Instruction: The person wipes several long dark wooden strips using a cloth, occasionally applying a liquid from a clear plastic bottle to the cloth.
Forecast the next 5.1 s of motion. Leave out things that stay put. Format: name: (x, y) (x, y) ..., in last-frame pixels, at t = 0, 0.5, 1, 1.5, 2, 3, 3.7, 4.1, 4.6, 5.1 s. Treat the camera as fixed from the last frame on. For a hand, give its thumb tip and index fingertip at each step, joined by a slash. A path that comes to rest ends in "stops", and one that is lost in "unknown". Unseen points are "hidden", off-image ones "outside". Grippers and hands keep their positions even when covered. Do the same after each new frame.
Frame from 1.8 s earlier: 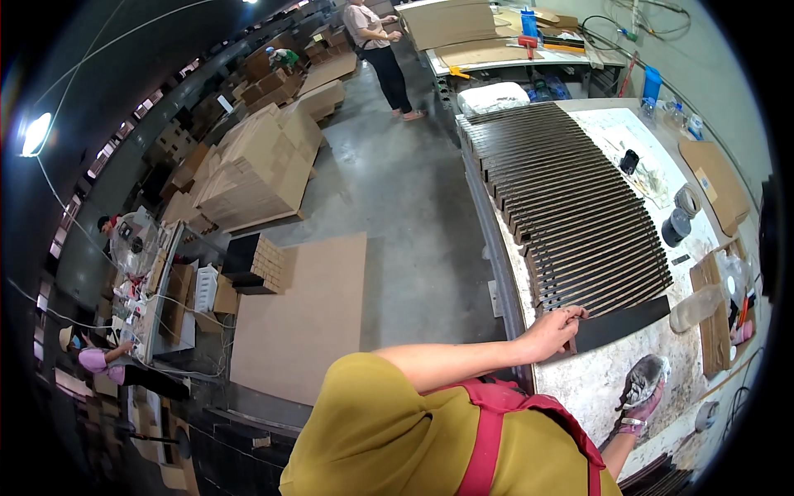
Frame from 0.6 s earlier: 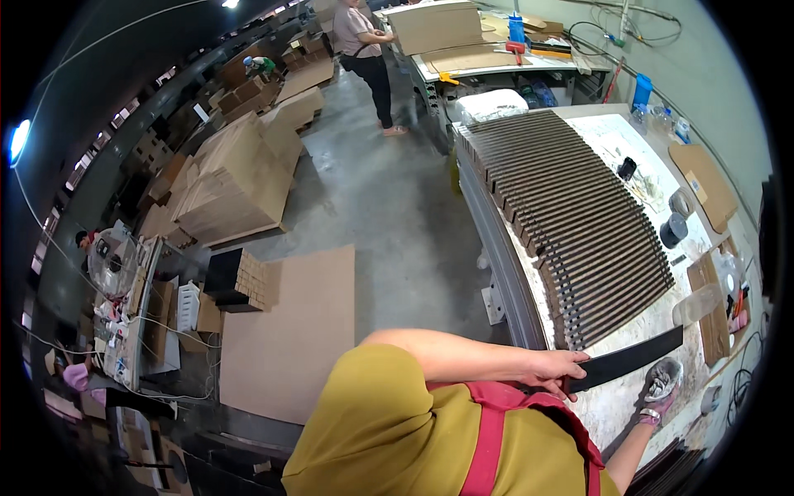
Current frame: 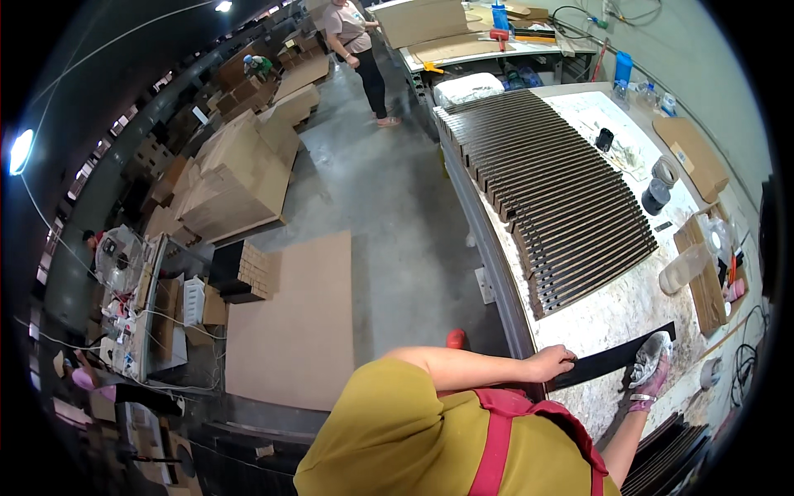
stained white cloth: (649, 357) (643, 355) (644, 356) (644, 355) (646, 354) (513, 478) hidden hidden (598, 400) (622, 361)
left hand: (570, 367)/(570, 361) (552, 388)/(571, 352) (547, 387)/(568, 352) (550, 383)/(570, 351) (548, 384)/(570, 351) (554, 276)/(569, 261) (531, 257)/(542, 235) (531, 259)/(539, 239) (529, 258)/(533, 239) (523, 254)/(538, 235)
right hand: (666, 351)/(660, 341) (661, 347)/(655, 335) (661, 350)/(654, 339) (661, 351)/(656, 338) (662, 351)/(657, 339) (544, 479)/(538, 464) (603, 433)/(599, 422) (601, 465)/(602, 452) (622, 399)/(620, 382) (642, 367)/(636, 354)

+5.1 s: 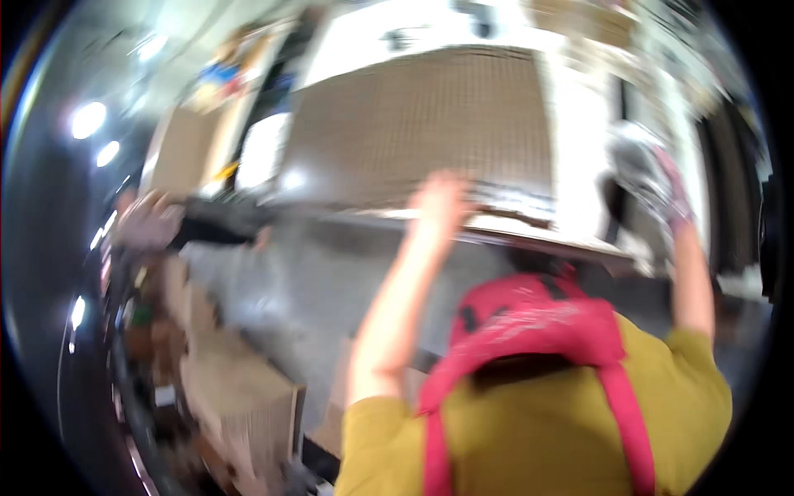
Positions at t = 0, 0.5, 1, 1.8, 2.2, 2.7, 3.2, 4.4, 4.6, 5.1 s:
long black wooden strip: (622, 171) (622, 171) (617, 172) (616, 157) (627, 161) (625, 151) (621, 155) (619, 164) (617, 163) (622, 156)
stained white cloth: (638, 164) (667, 180) (620, 153) (609, 104) (632, 106) (625, 102) (609, 139) (604, 162) (604, 150) (604, 134)
left hand: (478, 207)/(466, 178) (611, 253)/(606, 211) (605, 254)/(589, 223) (596, 260)/(580, 227) (608, 255)/(593, 221) (613, 226)/(595, 190) (609, 224)/(590, 190) (600, 250)/(583, 225) (601, 248)/(572, 214) (597, 257)/(583, 229)
right hand: (656, 148)/(638, 145) (679, 159)/(670, 157) (617, 155)/(607, 145) (607, 110)/(608, 108) (626, 98)/(623, 93) (613, 94)/(612, 99) (602, 133)/(594, 115) (604, 168)/(602, 166) (605, 157)/(607, 159) (611, 145)/(605, 134)

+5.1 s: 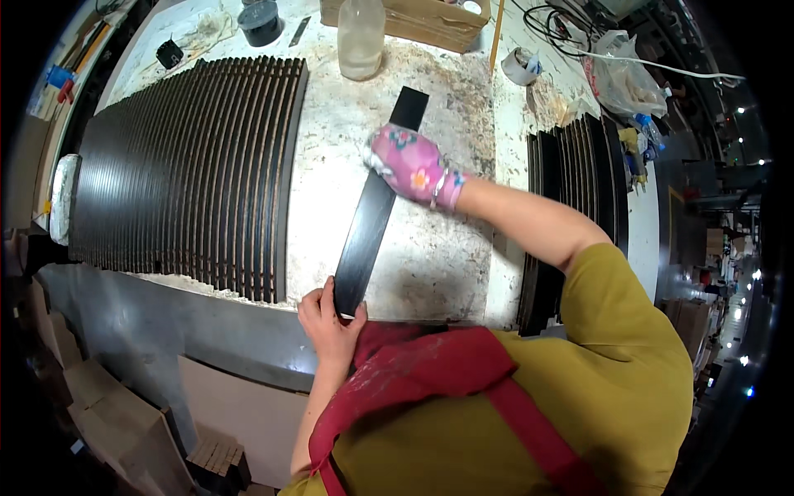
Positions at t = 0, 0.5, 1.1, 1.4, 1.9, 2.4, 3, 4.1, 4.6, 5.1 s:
long black wooden strip: (376, 200) (391, 193) (385, 167) (379, 195) stops
stained white cloth: (378, 151) (435, 93) (346, 245) (313, 257) (263, 251) (236, 209) (375, 206) (381, 161) (344, 193) (372, 124)
left hand: (357, 306)/(331, 280) (367, 288)/(342, 261) (357, 271)/(341, 238) (334, 282)/(332, 269) (234, 234)/(241, 209) (184, 193)/(219, 181) (302, 162)/(290, 140) (349, 225)/(299, 163) (244, 149)/(256, 143) (210, 28)/(235, 41)
right hand: (387, 166)/(379, 152) (425, 85)/(427, 67) (346, 244)/(342, 213) (302, 273)/(285, 240) (254, 209)/(241, 197) (289, 216)/(304, 153) (401, 213)/(384, 179) (455, 140)/(418, 126) (512, 105)/(529, 48) (531, 48)/(496, 17)

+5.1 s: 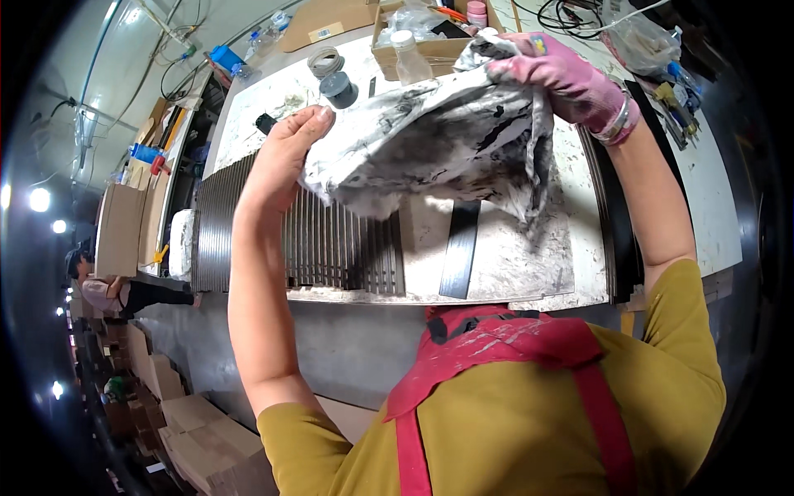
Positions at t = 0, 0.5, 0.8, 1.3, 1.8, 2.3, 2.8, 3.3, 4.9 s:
stained white cloth: (434, 143) (453, 189) (467, 195) (483, 182) (436, 146) (459, 177) (503, 151) (506, 174) (529, 184)
clear plastic bottle with white cap: (412, 62) (412, 62) (412, 62) (412, 62) (412, 62) (412, 62) (412, 62) (412, 62) (389, 82)
left hand: (327, 107)/(343, 113) (406, 210)/(403, 203) (429, 178)/(416, 156) (428, 174)/(440, 138) (407, 110)/(416, 99) (420, 94)/(447, 103) (495, 158)/(498, 156) (352, 246)/(361, 263) (402, 85)/(361, 75)
right hand: (499, 68)/(476, 57) (522, 161)/(503, 138) (507, 162)/(501, 131) (535, 157)/(523, 150) (535, 121)/(531, 88) (483, 145)/(452, 134) (502, 170)/(503, 153) (520, 162)/(499, 162) (547, 185)/(539, 184)

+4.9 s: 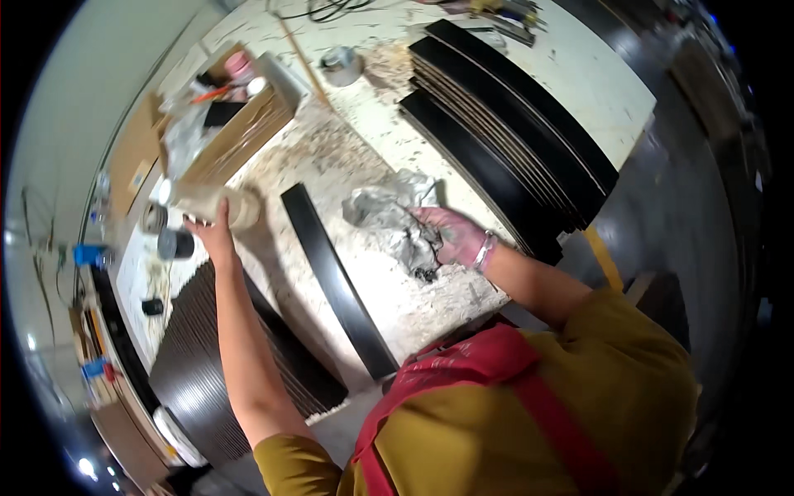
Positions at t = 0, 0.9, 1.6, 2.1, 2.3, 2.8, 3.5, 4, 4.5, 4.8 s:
long black wooden strip: (330, 278) (330, 278) (330, 278) (330, 278) (330, 278) (330, 278) (356, 271) (360, 271) (356, 261) (359, 261)
stained white cloth: (395, 221) (395, 229) (402, 234) (401, 231) (366, 218) (387, 190) (305, 229) (315, 232) (295, 172) (300, 172)
clear plastic bottle with white cap: (211, 203) (310, 268) (321, 274) (313, 260) (296, 226) (229, 221) stops
left hand: (222, 199)/(186, 209) (299, 272)/(302, 229) (310, 266)/(321, 231) (305, 264)/(311, 226) (303, 243)/(276, 212) (234, 206)/(197, 210) (408, 356)/(371, 355) stops
right hand: (414, 208)/(405, 213) (403, 206)/(389, 201) (413, 212)/(395, 211) (413, 205)/(390, 203) (417, 155)/(357, 183) (405, 159)/(385, 162) (324, 246)/(310, 241) (325, 230)/(308, 223) (309, 185)/(293, 177) (310, 193)/(304, 185)

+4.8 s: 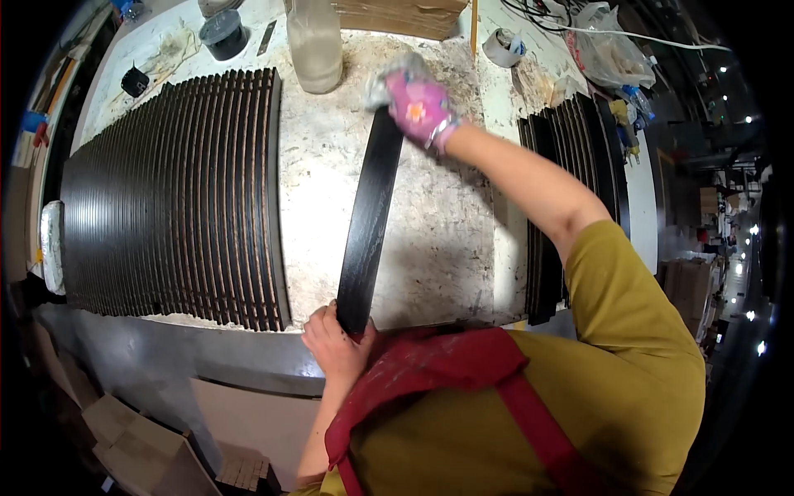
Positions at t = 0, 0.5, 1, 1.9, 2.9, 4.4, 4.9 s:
long black wooden strip: (373, 201) (368, 205) (350, 228) (355, 242) (379, 227) (395, 217) (466, 167)
stained white cloth: (392, 81) (434, 79) (358, 99) (344, 155) (433, 192) (421, 80) (428, 293)
left hand: (364, 325)/(332, 306) (361, 325)/(334, 300) (324, 343)/(351, 342) (327, 338)/(358, 330) (363, 314)/(381, 314) (379, 316)/(384, 302) (436, 267)/(428, 257)
right hand: (384, 106)/(383, 95) (423, 52)/(423, 46) (359, 150)/(343, 136) (346, 219)/(328, 189) (428, 188)/(418, 169) (411, 70)/(414, 60) (444, 308)/(450, 265)

